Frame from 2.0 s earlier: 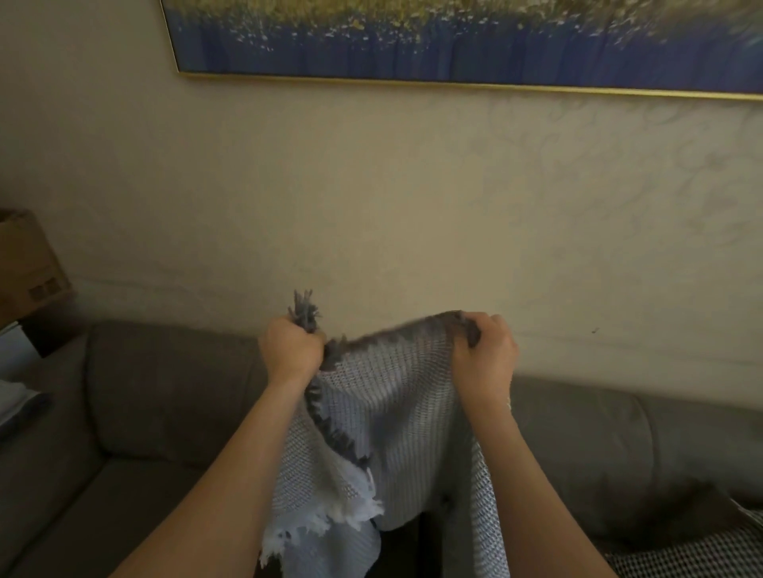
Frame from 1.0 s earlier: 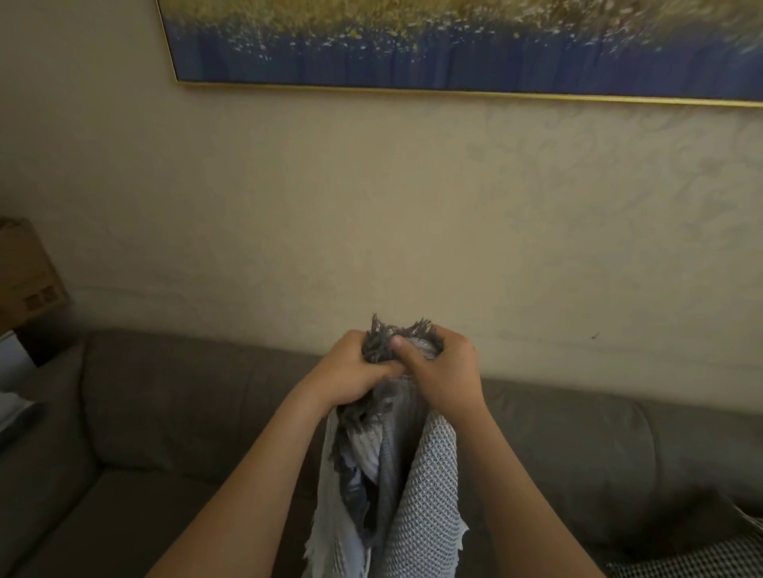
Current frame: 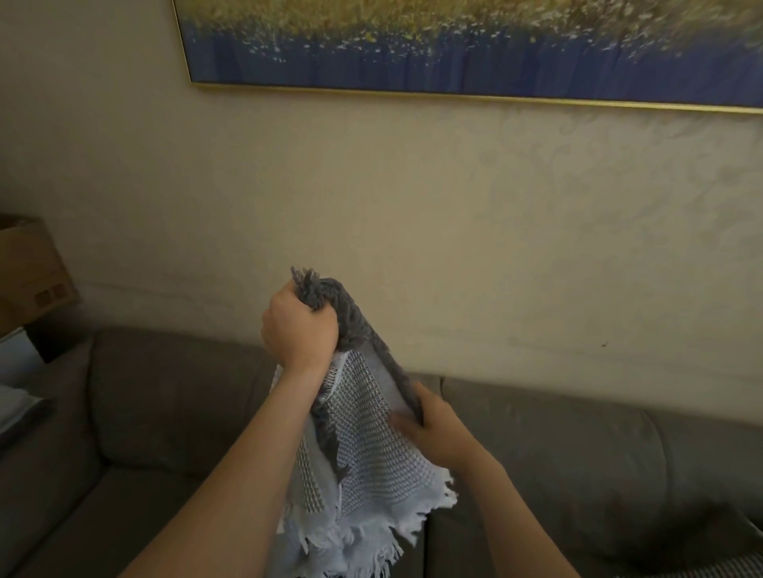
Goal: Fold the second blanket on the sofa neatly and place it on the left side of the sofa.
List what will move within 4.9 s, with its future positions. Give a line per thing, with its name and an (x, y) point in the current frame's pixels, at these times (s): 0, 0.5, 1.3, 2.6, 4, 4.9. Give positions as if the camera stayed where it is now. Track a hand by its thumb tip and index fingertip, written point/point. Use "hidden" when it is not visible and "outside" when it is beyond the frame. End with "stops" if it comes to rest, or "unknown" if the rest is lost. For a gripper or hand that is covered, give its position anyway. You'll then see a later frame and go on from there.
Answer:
gray fringed woven blanket: (364, 441) (385, 446) (410, 468) (392, 486) (392, 481) (385, 494)
left hand: (317, 298)/(322, 308) (332, 318)/(332, 334) (346, 375)/(327, 396) (390, 394)/(385, 397) (391, 390)/(389, 396) (381, 398)/(382, 406)
right hand: (390, 412)/(393, 395) (465, 379)/(455, 366) (533, 374)/(544, 362) (453, 392)/(450, 367) (439, 375)/(451, 358) (407, 399)/(410, 382)

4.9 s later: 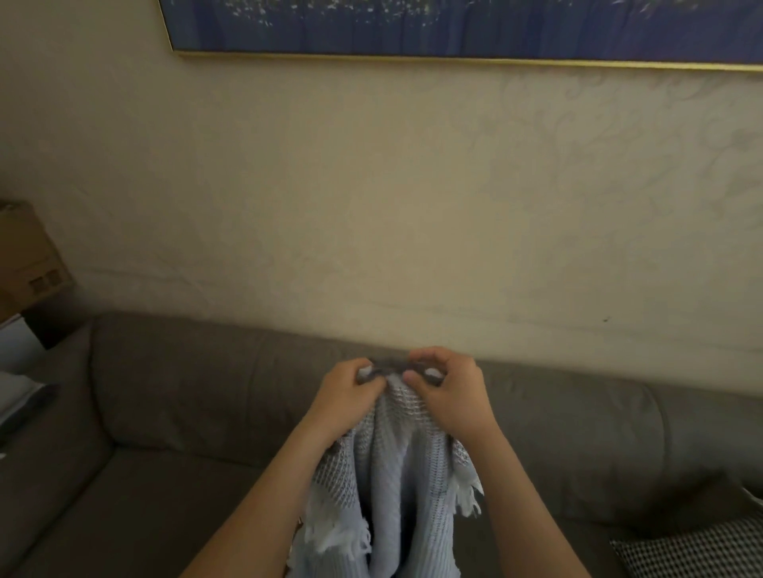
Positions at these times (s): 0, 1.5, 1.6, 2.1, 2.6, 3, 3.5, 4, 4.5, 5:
gray fringed woven blanket: (387, 471) (387, 462) (383, 455) (381, 484) (385, 484) (389, 461) (389, 463) (391, 474) (392, 521) (396, 527)
left hand: (382, 376)/(383, 384) (347, 364)/(353, 363) (352, 359)/(349, 363) (397, 380)/(412, 374) (372, 401)/(373, 404) (357, 382)/(355, 383) (358, 358)/(340, 385) (356, 356)/(348, 387) (401, 406)/(389, 425) (398, 416)/(411, 421)
right hand: (408, 377)/(411, 360) (401, 367)/(402, 387) (447, 342)/(434, 343) (403, 393)/(395, 348) (426, 381)/(435, 384) (452, 335)/(464, 361) (458, 355)/(472, 383) (448, 406)/(461, 402) (409, 409)/(415, 388) (404, 414)/(418, 394)

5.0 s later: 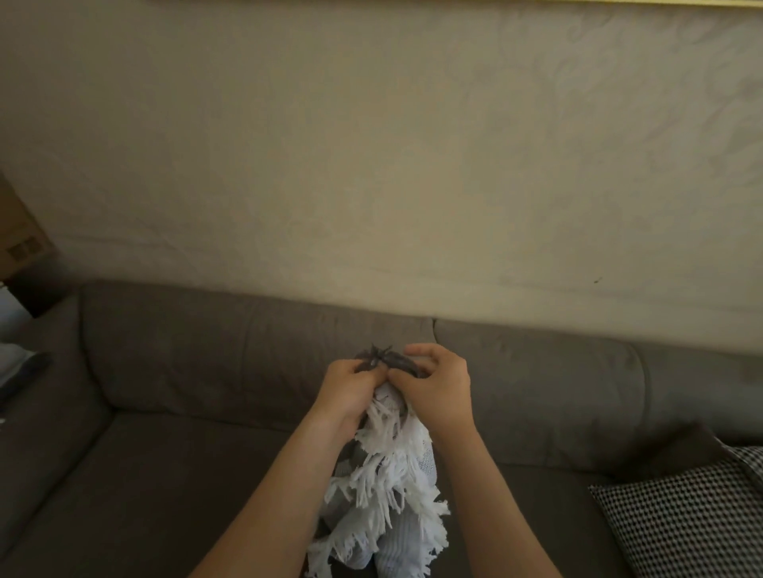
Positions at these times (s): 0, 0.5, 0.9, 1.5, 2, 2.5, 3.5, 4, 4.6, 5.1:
gray fringed woven blanket: (384, 477) (382, 476) (378, 474) (383, 471) (387, 448) (401, 406) (392, 375) (399, 383) (387, 389) (395, 387)
left hand: (387, 375)/(399, 379) (391, 376)/(407, 378) (386, 380)/(406, 377) (380, 382)/(394, 363) (382, 388)/(389, 369) (358, 309)/(363, 312) (295, 299)/(300, 294) (330, 276)/(338, 267) (259, 265)/(266, 265) (271, 328)/(278, 337)
right hand: (391, 372)/(406, 353) (400, 369)/(410, 352) (385, 385)/(388, 340) (415, 375)/(404, 357) (416, 349)/(418, 329) (476, 308)/(455, 277) (468, 270)/(468, 279) (480, 293)/(470, 275) (446, 302)/(450, 293) (447, 288)/(451, 286)

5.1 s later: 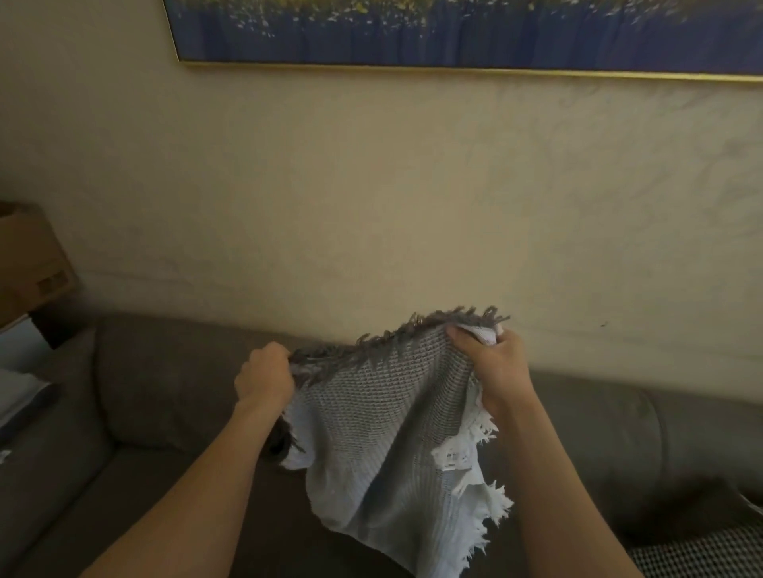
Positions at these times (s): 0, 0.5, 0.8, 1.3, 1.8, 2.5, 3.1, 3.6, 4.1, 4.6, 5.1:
gray fringed woven blanket: (399, 429) (400, 435) (410, 439) (400, 432) (345, 389) (374, 407) (407, 459) (373, 457) (363, 395) (371, 405) (392, 458)
left hand: (280, 366)/(286, 375) (322, 402)/(319, 389) (390, 390)/(393, 366) (404, 349)/(393, 345) (343, 275)/(328, 298) (312, 310)/(314, 323) (400, 395)/(406, 351) (396, 366)/(372, 365) (335, 254)/(330, 281) (299, 268)/(302, 266) (292, 300)/(298, 299)
right hand: (450, 332)/(454, 330) (437, 317)/(441, 323) (413, 329)/(412, 332) (421, 319)/(428, 324) (429, 346)/(430, 354) (421, 344)/(417, 339) (392, 368)/(390, 358) (401, 405)/(399, 396) (392, 432)/(402, 435) (430, 442)/(442, 446) (458, 421)/(446, 407)

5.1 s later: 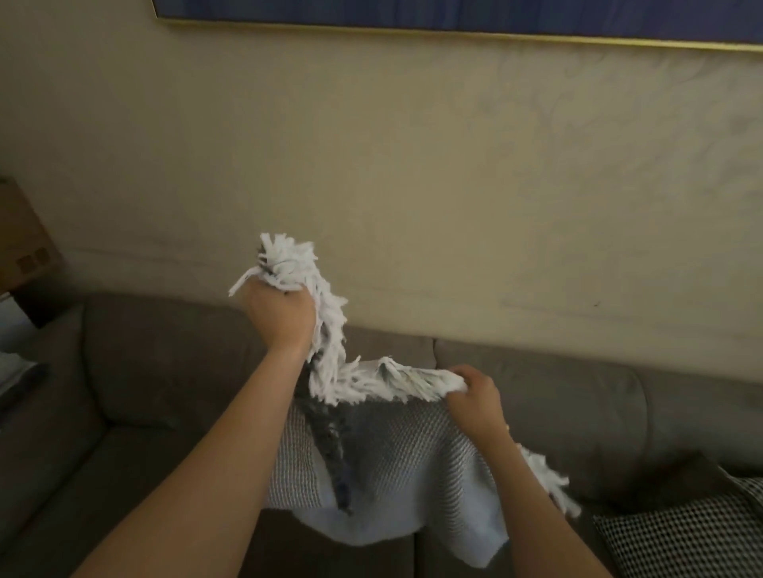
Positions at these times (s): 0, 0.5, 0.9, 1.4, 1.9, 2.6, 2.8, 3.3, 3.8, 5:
gray fringed woven blanket: (387, 435) (399, 456) (381, 453) (364, 417) (356, 426) (358, 407) (355, 401) (356, 425) (347, 422) (367, 423)
left hand: (285, 277)/(291, 276) (411, 391)/(410, 362) (389, 366)/(380, 357) (315, 332)/(315, 337) (310, 341)/(305, 344) (333, 322)/(327, 335) (330, 318)/(326, 327) (323, 323)/(316, 332) (309, 334)/(311, 337) (328, 345)/(329, 352)
right hand: (452, 399)/(441, 385) (406, 361)/(427, 364) (392, 389)/(421, 400) (434, 433)/(450, 426) (442, 414)/(439, 419) (409, 419)/(433, 388) (414, 409)/(427, 403) (420, 416)/(407, 413) (435, 426)/(431, 421) (460, 448)/(466, 453)

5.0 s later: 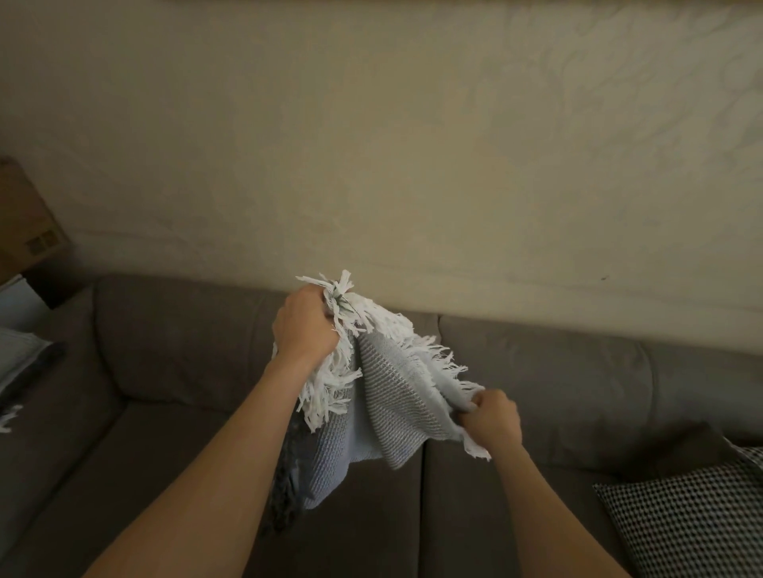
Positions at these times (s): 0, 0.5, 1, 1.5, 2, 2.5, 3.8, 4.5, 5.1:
gray fringed woven blanket: (370, 393) (353, 408) (370, 414) (364, 402) (387, 420) (397, 451) (416, 440) (378, 436) (387, 442)
left hand: (330, 317)/(331, 323) (363, 326)/(361, 332) (338, 300)/(332, 304) (329, 303)/(319, 302) (322, 329)/(315, 333) (325, 337)/(307, 346) (364, 391)/(364, 374) (270, 348)/(271, 352) (357, 382)/(366, 379)
right hand: (463, 417)/(468, 422) (367, 408)/(382, 338) (418, 433)/(430, 426) (428, 407)/(443, 409) (432, 351)/(430, 366) (492, 340)/(504, 340) (426, 378)/(438, 378) (465, 373)/(493, 367) (396, 385)/(402, 381)

